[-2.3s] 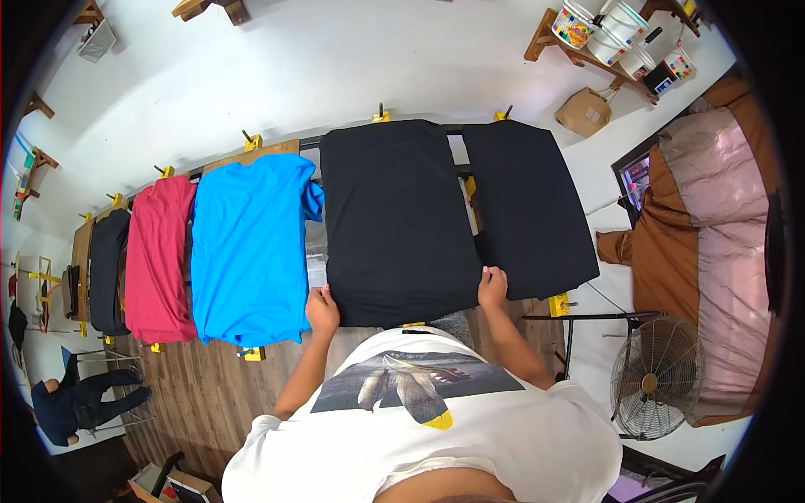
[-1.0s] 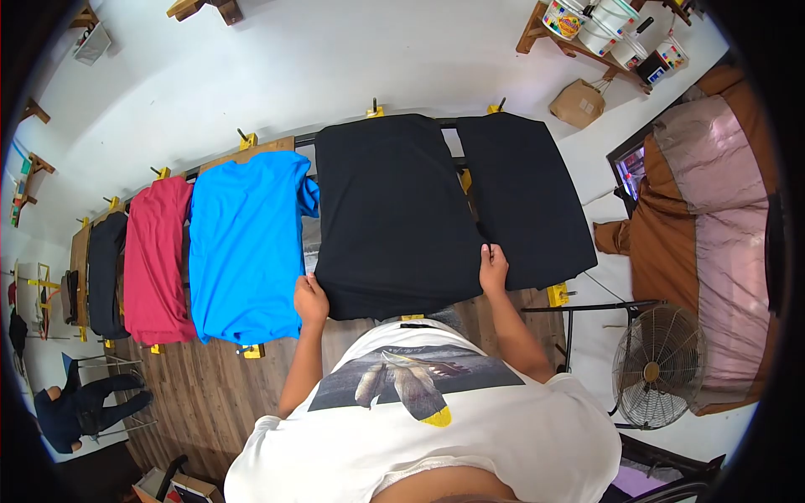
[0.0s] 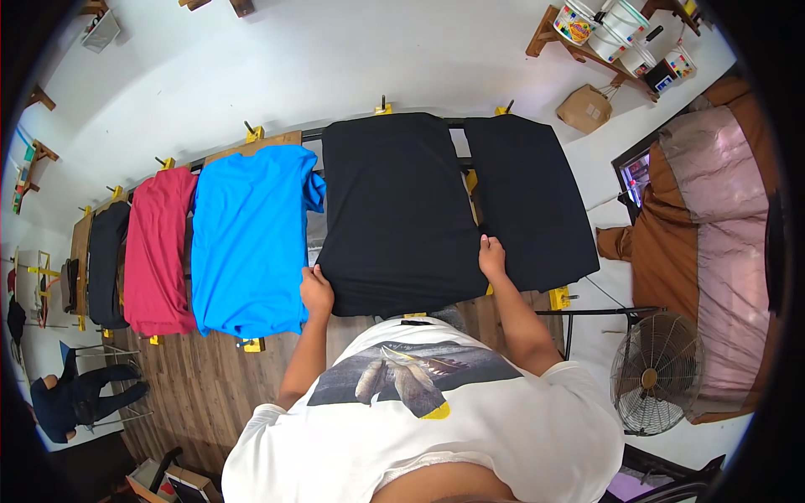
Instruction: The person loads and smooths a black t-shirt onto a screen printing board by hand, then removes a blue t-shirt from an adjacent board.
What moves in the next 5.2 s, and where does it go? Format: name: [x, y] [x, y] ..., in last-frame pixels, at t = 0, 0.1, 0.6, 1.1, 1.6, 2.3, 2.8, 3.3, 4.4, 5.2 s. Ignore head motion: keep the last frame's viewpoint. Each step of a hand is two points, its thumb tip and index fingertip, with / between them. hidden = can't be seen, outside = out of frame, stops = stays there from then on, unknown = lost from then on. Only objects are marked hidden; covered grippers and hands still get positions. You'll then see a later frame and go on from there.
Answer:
left hand: [315, 264]/[315, 274] [313, 264]/[311, 271] [313, 262]/[310, 270] [326, 262]/[325, 276] [328, 277]/[334, 284] [326, 276]/[329, 293] [327, 279]/[333, 297] [334, 316]/[339, 322] [374, 316]/[371, 321] [350, 312]/[350, 322]
right hand: [483, 234]/[484, 243] [486, 234]/[486, 241] [490, 228]/[492, 234] [483, 230]/[486, 239] [488, 248]/[478, 265] [487, 249]/[486, 267] [484, 251]/[484, 267] [492, 284]/[485, 288] [443, 309]/[445, 314] [471, 296]/[468, 303]

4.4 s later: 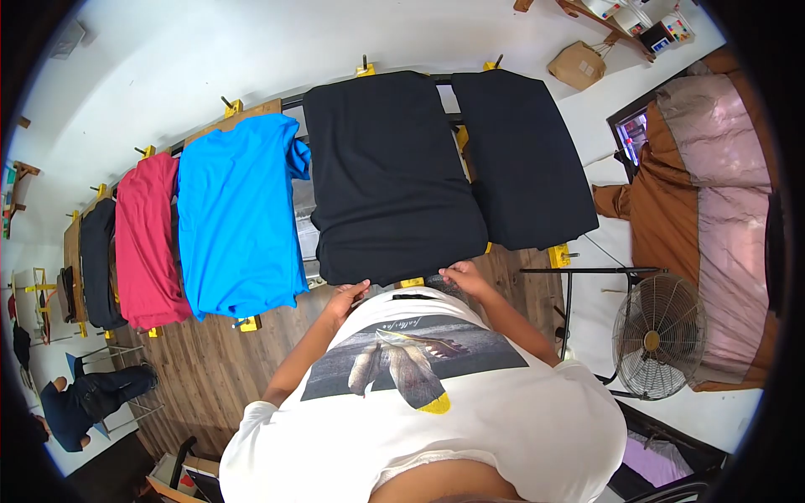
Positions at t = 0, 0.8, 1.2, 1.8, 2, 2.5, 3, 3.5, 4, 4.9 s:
black t-shirt: [387, 174] [390, 174] [390, 174] [389, 174] [389, 173] [389, 173] [389, 173] [387, 169] [382, 158] [383, 159]
left hand: [368, 282]/[366, 288] [344, 280]/[344, 290] [336, 279]/[340, 289] [336, 285]/[338, 298] [340, 286]/[340, 299] [348, 284]/[346, 293] [354, 294]/[355, 298] [359, 264]/[346, 284] [328, 183]/[324, 189] [320, 85]/[315, 94]
right hand: [440, 270]/[442, 275] [469, 256]/[466, 263] [472, 253]/[466, 263] [471, 254]/[469, 264] [470, 256]/[468, 263] [468, 260]/[465, 261] [476, 258]/[472, 260] [486, 213]/[487, 214] [435, 156]/[441, 155] [425, 68]/[425, 68]

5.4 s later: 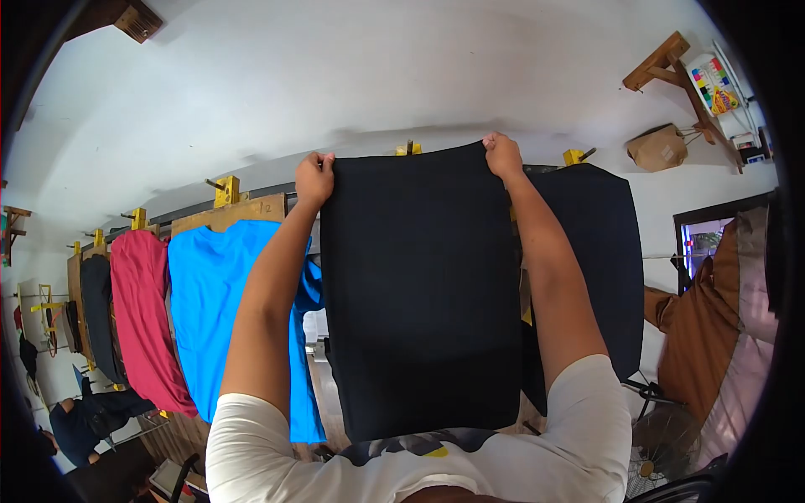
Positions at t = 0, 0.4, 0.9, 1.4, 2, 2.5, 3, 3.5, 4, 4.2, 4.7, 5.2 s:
black t-shirt: [421, 287] [421, 292] [422, 316] [427, 337] [430, 332] [430, 334] [430, 336] [431, 340] [430, 328] stops
left hand: [331, 152]/[324, 161] [322, 190]/[311, 184] [360, 395]/[343, 380] [341, 402]/[346, 396] [339, 399]/[350, 399] [332, 398]/[334, 399] [341, 405]/[333, 407] [338, 407]/[328, 410] [338, 383]/[340, 384] [336, 376]/[341, 383] [331, 383]/[332, 385] [330, 380]/[336, 388]
right hand: [486, 140]/[487, 140] [496, 168]/[504, 160] [507, 353]/[519, 340] [513, 385]/[514, 387] [519, 375]/[505, 374] [528, 369]/[516, 371] [525, 364]/[522, 360] [528, 365]/[527, 363] [527, 359]/[514, 356] [523, 361]/[511, 360] [528, 354]/[514, 350] [531, 362]/[517, 359]

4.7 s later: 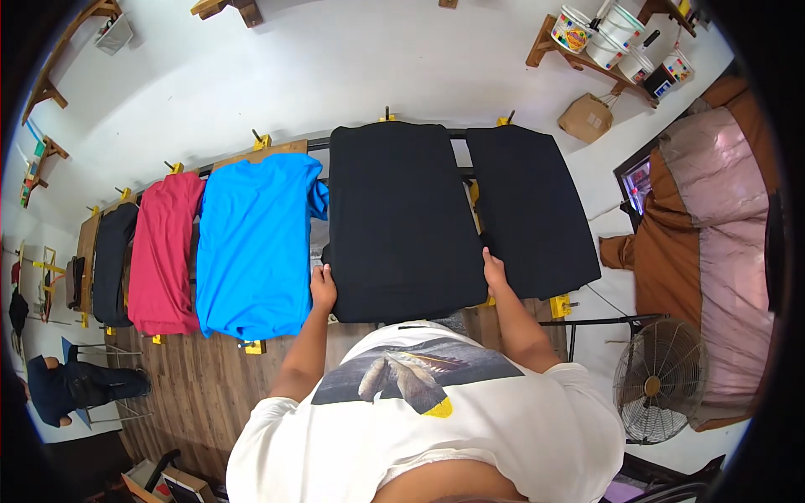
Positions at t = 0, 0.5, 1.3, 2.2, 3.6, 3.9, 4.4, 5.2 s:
left hand: [326, 263]/[327, 272] [326, 264]/[329, 277] [324, 266]/[326, 279] [326, 267]/[326, 281] [326, 278]/[327, 287] [328, 277]/[329, 287] [327, 303]/[343, 313] [375, 320]/[379, 324]
right hand: [484, 246]/[476, 254] [488, 252]/[478, 256] [486, 252]/[483, 264] [483, 252]/[480, 264] [485, 258]/[486, 270] [481, 258]/[482, 270] [464, 312]/[465, 313] [438, 310]/[441, 322]

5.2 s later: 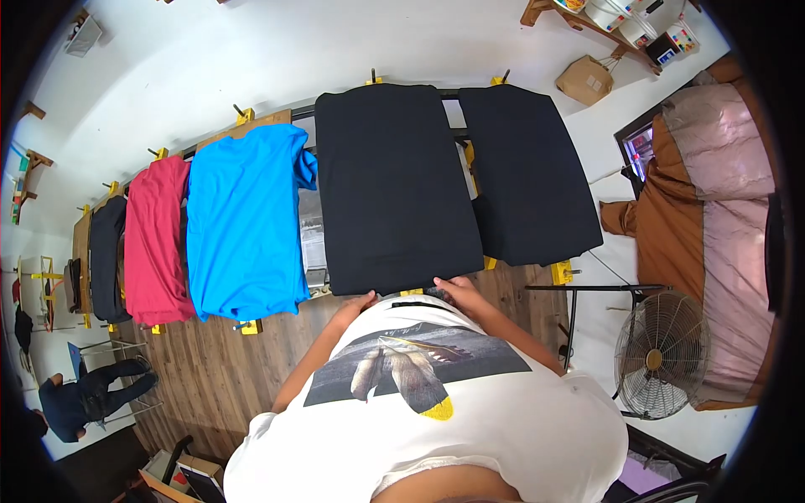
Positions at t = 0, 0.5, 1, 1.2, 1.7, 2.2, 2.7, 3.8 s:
left hand: [370, 291]/[375, 295] [376, 291]/[376, 303] [376, 292]/[374, 303] [377, 290]/[375, 301] [394, 264]/[389, 250] [364, 279]/[349, 251] [395, 269]/[389, 239] [376, 147]/[358, 124]
right hand: [435, 279]/[438, 290] [434, 282]/[445, 294] [437, 285]/[455, 299] [435, 280]/[449, 294] [417, 260]/[421, 250] [457, 261]/[473, 232] [410, 265]/[412, 233] [416, 137]/[431, 114]

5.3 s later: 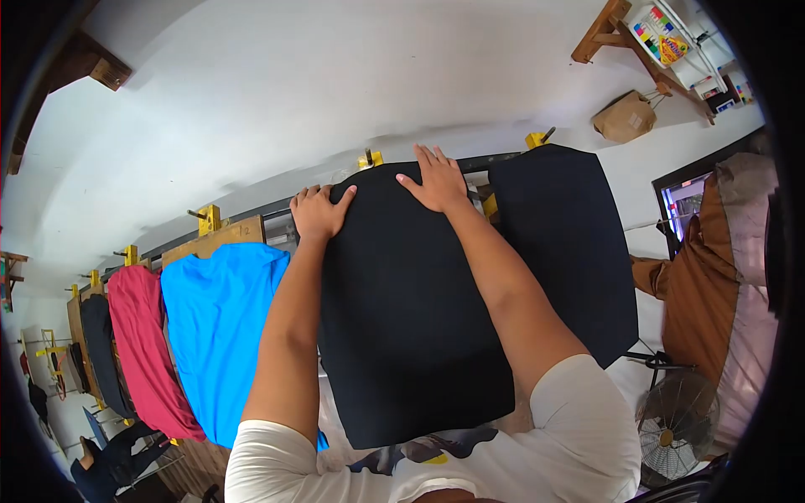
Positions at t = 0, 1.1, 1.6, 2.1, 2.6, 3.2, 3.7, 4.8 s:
left hand: [353, 191]/[329, 187] [388, 435]/[357, 419] [386, 431]/[354, 415] [384, 438]/[351, 411] [379, 416]/[346, 389] [358, 314]/[316, 282] [335, 210]/[301, 189] [360, 348]/[324, 315]
right hand: [401, 177]/[420, 146] [493, 368]/[508, 352] [496, 375]/[510, 360] [493, 384]/[515, 372] [491, 391]/[516, 376] stops

